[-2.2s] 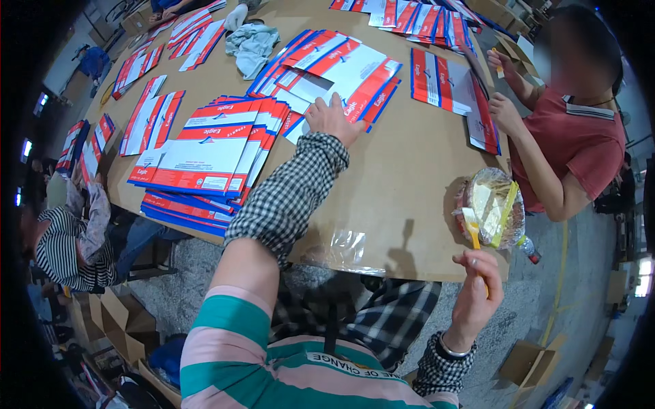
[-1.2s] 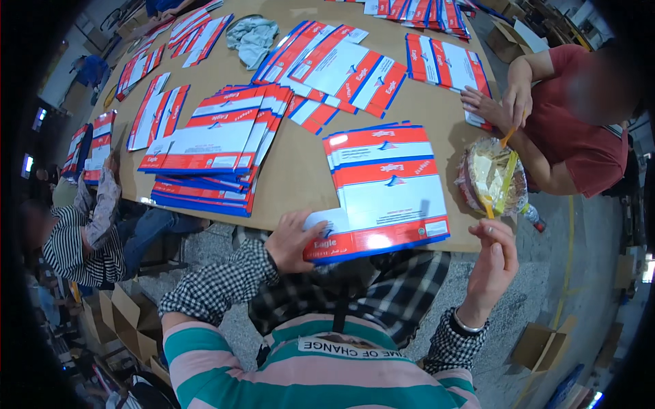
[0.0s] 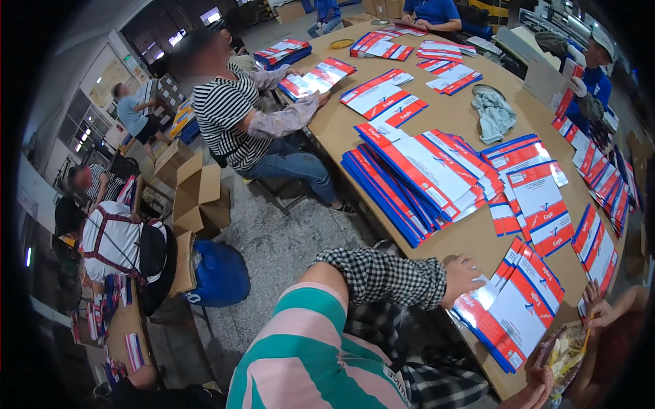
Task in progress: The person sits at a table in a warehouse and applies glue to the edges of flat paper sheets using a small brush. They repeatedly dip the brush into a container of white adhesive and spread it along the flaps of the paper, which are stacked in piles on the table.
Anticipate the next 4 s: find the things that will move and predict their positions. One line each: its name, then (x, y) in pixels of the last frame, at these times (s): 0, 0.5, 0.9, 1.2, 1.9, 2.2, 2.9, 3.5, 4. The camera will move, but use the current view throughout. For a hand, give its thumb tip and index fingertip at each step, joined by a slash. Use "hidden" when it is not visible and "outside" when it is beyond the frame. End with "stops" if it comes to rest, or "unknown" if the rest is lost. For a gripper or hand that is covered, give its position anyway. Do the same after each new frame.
yellow glue brush: (543, 364) (548, 383) (548, 391) (562, 397) (569, 350) (572, 353) (575, 360) (516, 320) (508, 317)
red, white and blue Eagle carton sheet: (515, 310) (519, 312) (519, 316) (518, 316) (509, 316) (509, 315) (509, 324) (517, 320) (524, 316)
left hand: (450, 307)/(481, 283) (465, 294)/(478, 275) (477, 292)/(479, 279) (494, 283)/(476, 276) (484, 273)/(469, 276) (484, 268)/(471, 272) (481, 269)/(475, 273) (479, 281)/(482, 276) (475, 282)/(481, 275)
right hand: (545, 384)/(549, 368) (536, 407)/(542, 391) (538, 407)/(548, 394) (564, 406)/(571, 394) (579, 345)/(574, 347) (583, 350)/(578, 351) (588, 370)/(585, 367) (532, 326)/(528, 322) (523, 322)/(518, 318)

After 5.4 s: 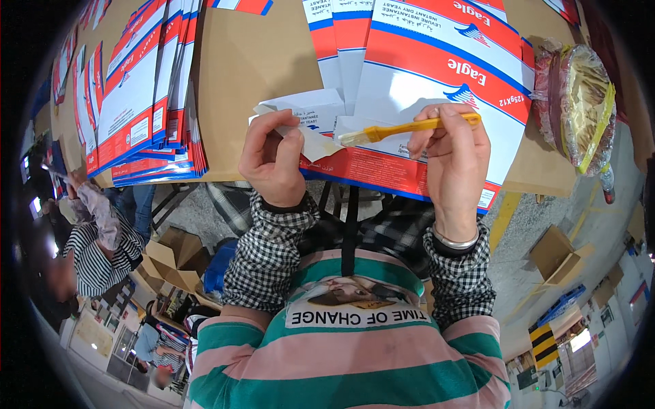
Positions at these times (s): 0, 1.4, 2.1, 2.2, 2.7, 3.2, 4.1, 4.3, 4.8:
yellow glue brush: (409, 128) (410, 141) (412, 127) (410, 136) (410, 137) (415, 121) (411, 133) (408, 134) (525, 205)
left hand: (294, 134)/(287, 112) (301, 130)/(297, 113) (299, 132)/(294, 112) (299, 133)/(293, 114) (299, 131)/(293, 111) (294, 134)/(288, 110) (299, 129)/(293, 107) (300, 128)/(294, 109) (319, 86)/(304, 73)
right hand: (452, 110)/(438, 112) (442, 126)/(433, 126) (442, 115)/(433, 115) (442, 117)/(433, 117) (439, 120)/(430, 120) (449, 105)/(436, 104) (439, 111)/(430, 114) (431, 114)/(423, 117) (570, 218)/(561, 208)

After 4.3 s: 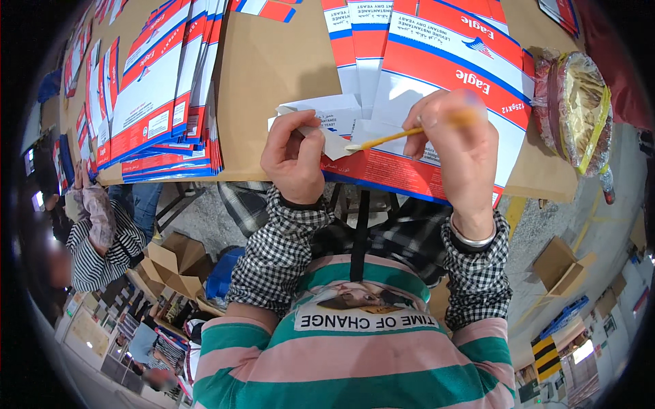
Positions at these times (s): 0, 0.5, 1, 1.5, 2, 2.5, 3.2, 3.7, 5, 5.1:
yellow glue brush: (411, 133) (520, 196) (527, 249) (551, 307) (536, 298) (521, 287) (520, 262) (490, 184) (414, 134) (415, 135)
red, white and blue Eagle carton sheet: (448, 115) (444, 125) (455, 109) (156, 85) (175, 63) (149, 84) stops
left hand: (316, 132)/(312, 114) (333, 96)/(320, 84) (406, 150)/(407, 167) (159, 164)/(177, 164) (129, 124)/(141, 121) (352, 134)/(321, 86) (351, 139)/(332, 80) (347, 126)/(329, 102) (324, 146)/(326, 129) (324, 147)/(326, 130)
right hand: (431, 115)/(424, 118) (563, 205)/(553, 196) (566, 272)/(561, 262) (576, 342)/(568, 332) (571, 337)/(567, 321) (562, 314)/(552, 303) (561, 279)/(553, 270) (543, 199)/(532, 189) (445, 116)/(436, 119) (446, 118)/(436, 120)

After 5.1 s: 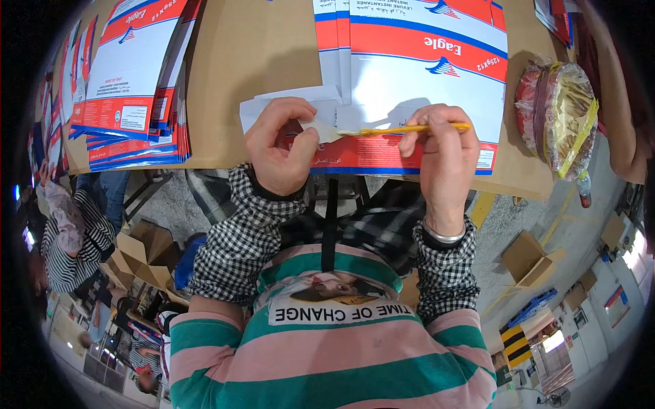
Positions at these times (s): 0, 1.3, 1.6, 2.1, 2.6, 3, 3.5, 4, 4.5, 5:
yellow glue brush: (403, 129) (397, 140) (390, 144) (391, 142) (393, 144) (386, 148) (393, 129) (399, 127) (394, 129) (393, 131)
right hand: (437, 115)/(427, 116) (424, 137)/(416, 135) (413, 144)/(407, 142) (412, 144)/(408, 140) (414, 146)/(409, 148) (409, 141)/(404, 143) (415, 112)/(405, 116) (430, 107)/(415, 113) (415, 113)/(404, 116) (417, 115)/(405, 116)

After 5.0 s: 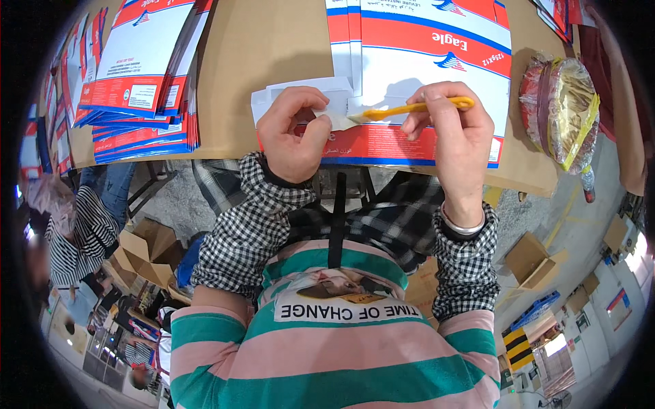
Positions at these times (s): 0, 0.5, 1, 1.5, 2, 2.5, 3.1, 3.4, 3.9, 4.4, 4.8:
yellow glue brush: (411, 108) (414, 115) (505, 185) (512, 218) (514, 228) (535, 252) (519, 238) (516, 240) (513, 223) (598, 154) (567, 96)
red, white and blue Eagle carton sheet: (435, 88) (436, 84) (432, 74) (437, 65) (431, 83) outside (145, 27) stops
left hand: (321, 118)/(321, 105) (324, 111)/(323, 99) (341, 80)/(326, 61) (375, 132)/(382, 171) (373, 139)/(382, 142) (89, 108)/(102, 99) (126, 90)/(137, 91) (333, 121)/(312, 83) (324, 118)/(308, 58) (325, 118)/(316, 70) (320, 123)/(313, 76)
right hand: (433, 93)/(422, 94) (439, 101)/(428, 103) (543, 201)/(534, 191) (542, 232)/(536, 225) (546, 249)/(537, 241) (564, 277)/(556, 270) (559, 263)/(547, 257) (553, 261)/(542, 255) (546, 239)/(537, 234) (622, 196)/(619, 185) (582, 88)/(575, 90)

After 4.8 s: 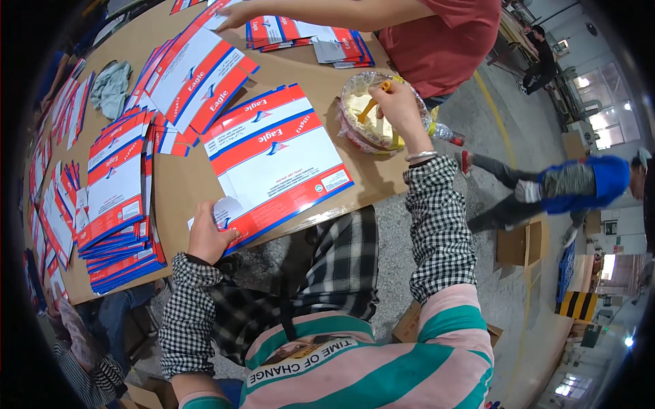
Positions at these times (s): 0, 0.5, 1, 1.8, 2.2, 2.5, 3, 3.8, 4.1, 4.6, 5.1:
yellow glue brush: (372, 102) (396, 98) (388, 107) (269, 175) (270, 175) (267, 175) (268, 177) (268, 177) (265, 171) (267, 170) (285, 161)
left hand: (235, 234)/(218, 204) (227, 220)/(215, 207) (223, 192)/(226, 206) (231, 211)/(226, 208) (233, 213)/(227, 208) (233, 214)/(227, 209) (232, 213)/(227, 208) (230, 212)/(227, 207) (232, 212)/(227, 208) (230, 211)/(227, 207) (231, 205)/(226, 202)
right hand: (374, 87)/(376, 93) (412, 83)/(408, 88) (415, 92)/(407, 94) (285, 154)/(279, 160) (285, 155)/(278, 160) (280, 156)/(275, 161) (283, 154)/(276, 160) (279, 156)/(273, 161) (276, 151)/(272, 157) (274, 149)/(271, 157) (300, 136)/(294, 143)

